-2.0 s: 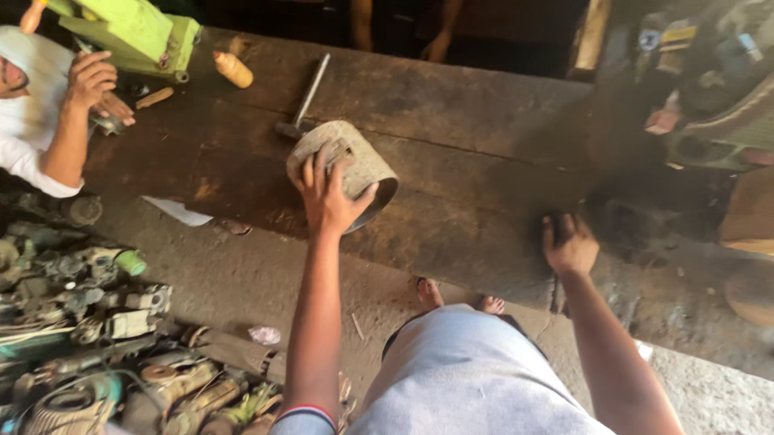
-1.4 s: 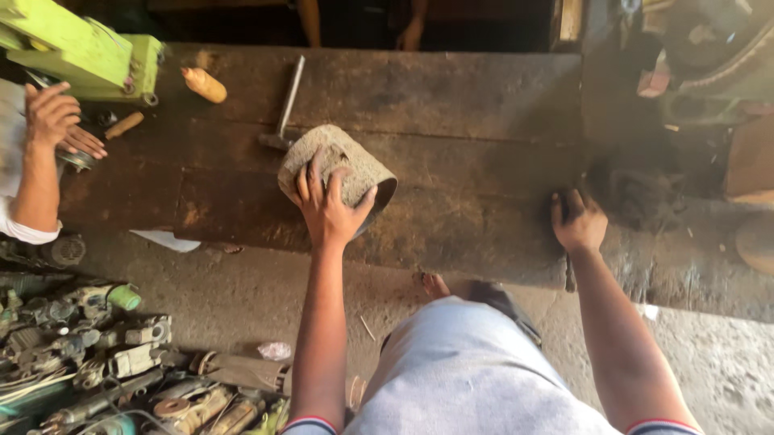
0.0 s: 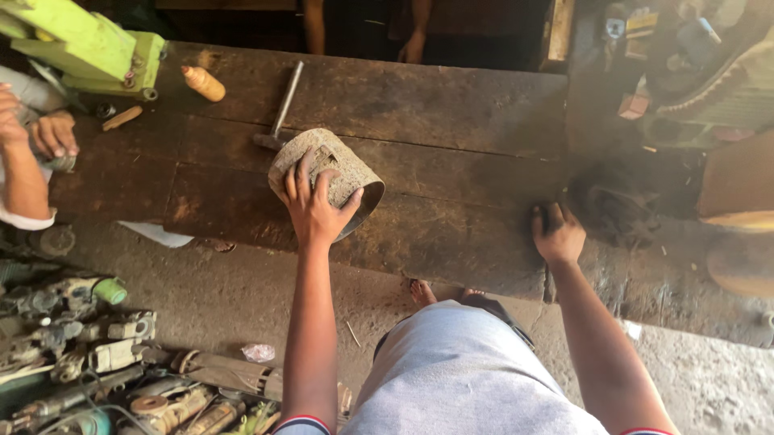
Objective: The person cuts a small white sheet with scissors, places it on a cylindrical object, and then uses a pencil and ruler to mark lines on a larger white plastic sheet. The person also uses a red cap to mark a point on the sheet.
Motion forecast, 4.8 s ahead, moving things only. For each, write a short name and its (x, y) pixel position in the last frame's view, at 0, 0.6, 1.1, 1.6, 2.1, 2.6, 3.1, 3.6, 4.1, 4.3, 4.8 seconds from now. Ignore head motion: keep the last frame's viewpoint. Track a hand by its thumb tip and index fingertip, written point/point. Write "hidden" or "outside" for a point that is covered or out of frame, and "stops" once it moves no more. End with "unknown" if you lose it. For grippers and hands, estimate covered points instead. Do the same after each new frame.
crusty cylindrical motor housing: (327, 181) (337, 181) (337, 181) (337, 181) (337, 181) (337, 181) (337, 181) (337, 181) (340, 176) stops
small white sheet: hidden hidden hidden hidden hidden (360, 27) (360, 27) (411, 171) (455, 241) (456, 262) (504, 248)
left hand: (358, 189)/(335, 178) (435, 212)/(420, 194) (429, 243)/(422, 240) (404, 226)/(388, 209) (386, 215)/(367, 197) (378, 213)/(359, 192) (380, 213)/(365, 196) (383, 223)/(377, 205) (351, 219)/(301, 166) (291, 176)/(265, 156) (309, 184)/(290, 197)
right hand: (538, 210)/(546, 210) (542, 189)/(514, 190) (537, 195)/(519, 188) (526, 190)/(528, 181) (531, 191)/(521, 187) (528, 187)/(519, 186) (410, 157)/(409, 127) (429, 220)/(425, 192) (473, 292)/(467, 252) (475, 285)/(465, 265) (522, 247)/(524, 240)

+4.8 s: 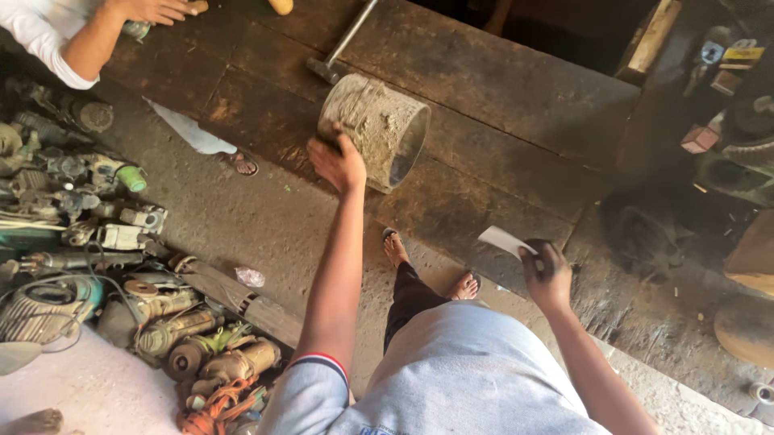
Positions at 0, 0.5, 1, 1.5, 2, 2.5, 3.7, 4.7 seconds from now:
crusty cylindrical motor housing: (374, 130) (403, 147) (415, 148) (384, 158) stops
small white sheet: (505, 243) (512, 230) (543, 205) (541, 196) (483, 197) (476, 218) (446, 203) (455, 213)
left hand: (338, 129)/(316, 138) (456, 217)/(411, 197) (404, 90)/(415, 90) (340, 134)/(341, 123) (460, 217)/(459, 200) (458, 221)/(458, 190) (434, 213)/(437, 201) (440, 226)/(442, 216)
right hand: (522, 251)/(526, 246) (529, 238)/(534, 236) (544, 231)/(544, 227) (545, 224)/(538, 220) (496, 223)/(495, 219) (505, 226)/(508, 209) outside (522, 239)/(521, 238)

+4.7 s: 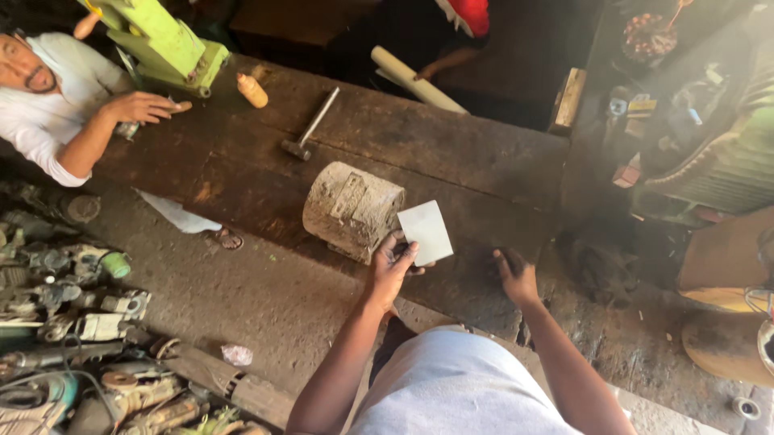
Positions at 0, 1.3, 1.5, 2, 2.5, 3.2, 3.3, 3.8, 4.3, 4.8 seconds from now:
small white sheet: (424, 232) (383, 235) (386, 224) (431, 177) (399, 184) (476, 154) (489, 162) (494, 176) (500, 179) (503, 180)
brass-handled scissors: hidden (435, 143) (435, 143) (435, 143) (449, 153) (493, 242) (489, 246) (489, 259) (496, 262) (499, 256)
left hand: (414, 247)/(416, 238) (379, 250)/(376, 234) (379, 240)/(376, 223) (419, 194)/(414, 176) (391, 200)/(386, 184) (462, 178)/(445, 135) (473, 186)/(458, 142) (477, 199)/(462, 154) (482, 203)/(468, 157) (487, 204)/(472, 159)
right hand: (496, 255)/(496, 255) (443, 199)/(445, 178) (434, 193)/(431, 173) (451, 214)/(449, 182) (462, 182)/(461, 167) (494, 289)/(483, 273) (490, 292)/(479, 281) (479, 300)/(480, 292) (482, 304)/(483, 297) (479, 302)/(484, 300)

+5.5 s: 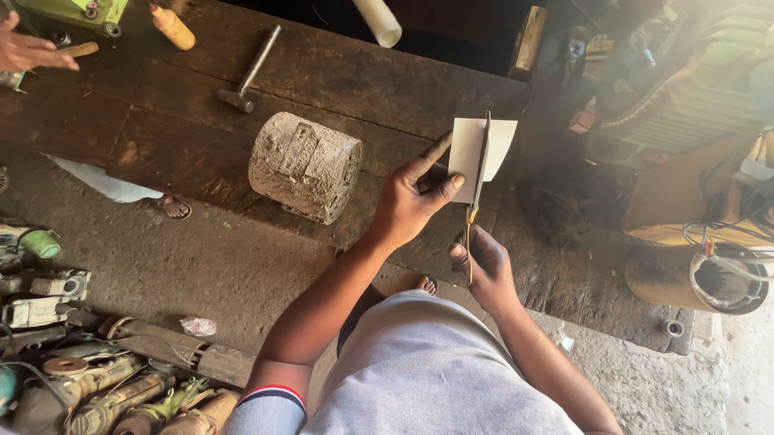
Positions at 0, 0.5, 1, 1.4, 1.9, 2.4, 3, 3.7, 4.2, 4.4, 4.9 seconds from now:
small white sheet: (472, 158) (472, 168) (423, 192) (384, 185) (366, 168) hidden hidden hidden (365, 185) (383, 194) (396, 213)
white offcut strip: hidden (428, 199) (428, 199) (428, 199) (428, 199) (428, 199) (428, 199) (428, 199) (428, 199) (428, 199) (494, 155)
brass-handled scissors: (475, 199) (479, 194) (457, 189) (481, 189) stops
left hand: (459, 183)/(451, 135) (460, 189)/(454, 147) (423, 205)/(419, 204) (397, 211)/(393, 206) (376, 227)/(364, 212) (361, 237)/(352, 223) (359, 232)/(352, 220) (358, 231)/(351, 220) (371, 211)/(368, 206) (380, 187)/(379, 185) (394, 205)/(390, 199)
right hand: (451, 249)/(454, 251) (455, 233)/(454, 238) (466, 208)/(464, 191) (378, 193)/(399, 177) (362, 177)/(366, 154) (355, 172)/(355, 160) (352, 171)/(351, 155) (360, 171)/(361, 164) (382, 194)/(382, 196) (400, 213)/(401, 211) (461, 179)/(465, 158)

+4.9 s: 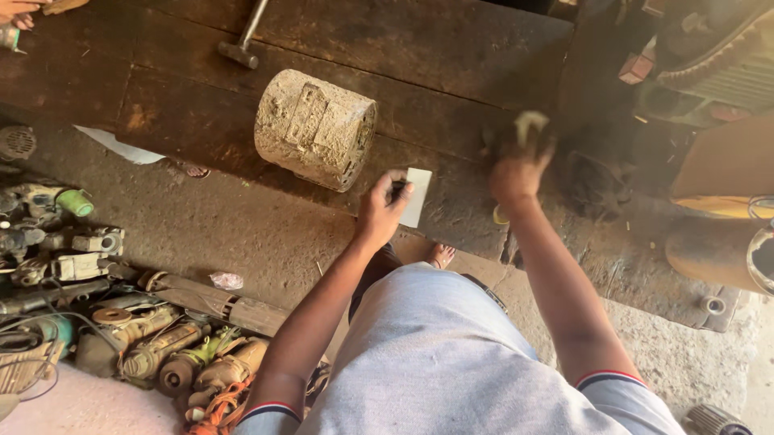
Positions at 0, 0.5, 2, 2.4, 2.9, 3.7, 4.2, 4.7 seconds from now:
small white sheet: (415, 197) (453, 212) (470, 219) (416, 180) (418, 186) (421, 182) (424, 180) (427, 179)
white offcut strip: (528, 124) (580, 131) stops
brass-handled scissors: (499, 208) (499, 208) (499, 208) (505, 181) (488, 170) (463, 173) (475, 185) (469, 168)
left hand: (412, 188)/(408, 181) (452, 205)/(451, 196) (470, 209)/(468, 203) (435, 198)/(438, 190) (430, 212)/(439, 193) (434, 212)/(443, 186) (435, 213)/(445, 195) (438, 207)/(446, 189)
right hand: (488, 153)/(494, 129) (465, 215)/(465, 205) (480, 210)/(485, 206) (510, 207)/(502, 187) (478, 182)/(483, 170) (452, 170)/(452, 156) (466, 180)/(463, 165) (461, 177)/(477, 181)

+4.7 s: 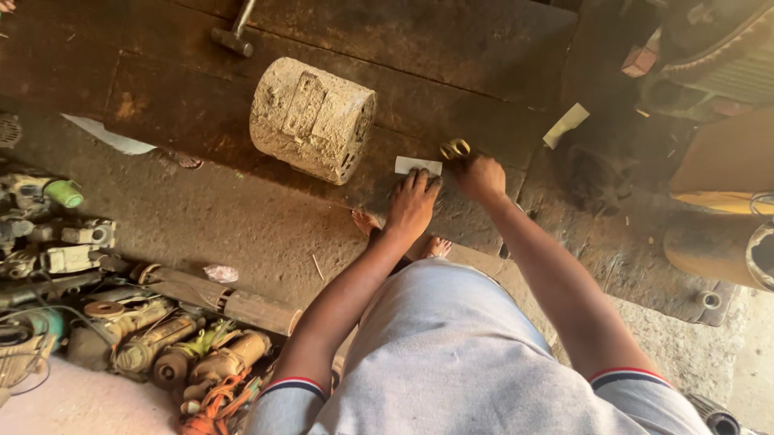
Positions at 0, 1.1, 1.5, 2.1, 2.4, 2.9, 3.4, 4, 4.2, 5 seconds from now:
crusty cylindrical motor housing: (312, 120) (312, 120) (312, 120) (294, 97) (291, 98) (322, 109) (339, 111) (370, 118) (375, 113) (341, 105)
small white sheet: (418, 166) (420, 172) (390, 142) (376, 135) hidden hidden hidden hidden hidden hidden
brass-handled scissors: (462, 155) (506, 154) (506, 154) (506, 154) (506, 154) (506, 154) (506, 154) hidden hidden (509, 137)
left hand: (430, 194)/(439, 177) (406, 165)/(400, 153) (360, 204)/(358, 200) (257, 147)/(259, 142) (267, 123)/(263, 114) (319, 120)/(322, 115) (316, 116)/(322, 109) (327, 123)/(339, 114) (322, 119)/(333, 108) (307, 114)/(314, 98)
right hand: (453, 164)/(470, 168) (416, 184)/(419, 156) (381, 142)/(380, 130) (369, 141)/(371, 118) (367, 139)/(364, 124) (399, 139)/(410, 129) (399, 133)/(414, 127) (418, 142)/(434, 137) (425, 142)/(442, 137) (476, 134)/(487, 121)

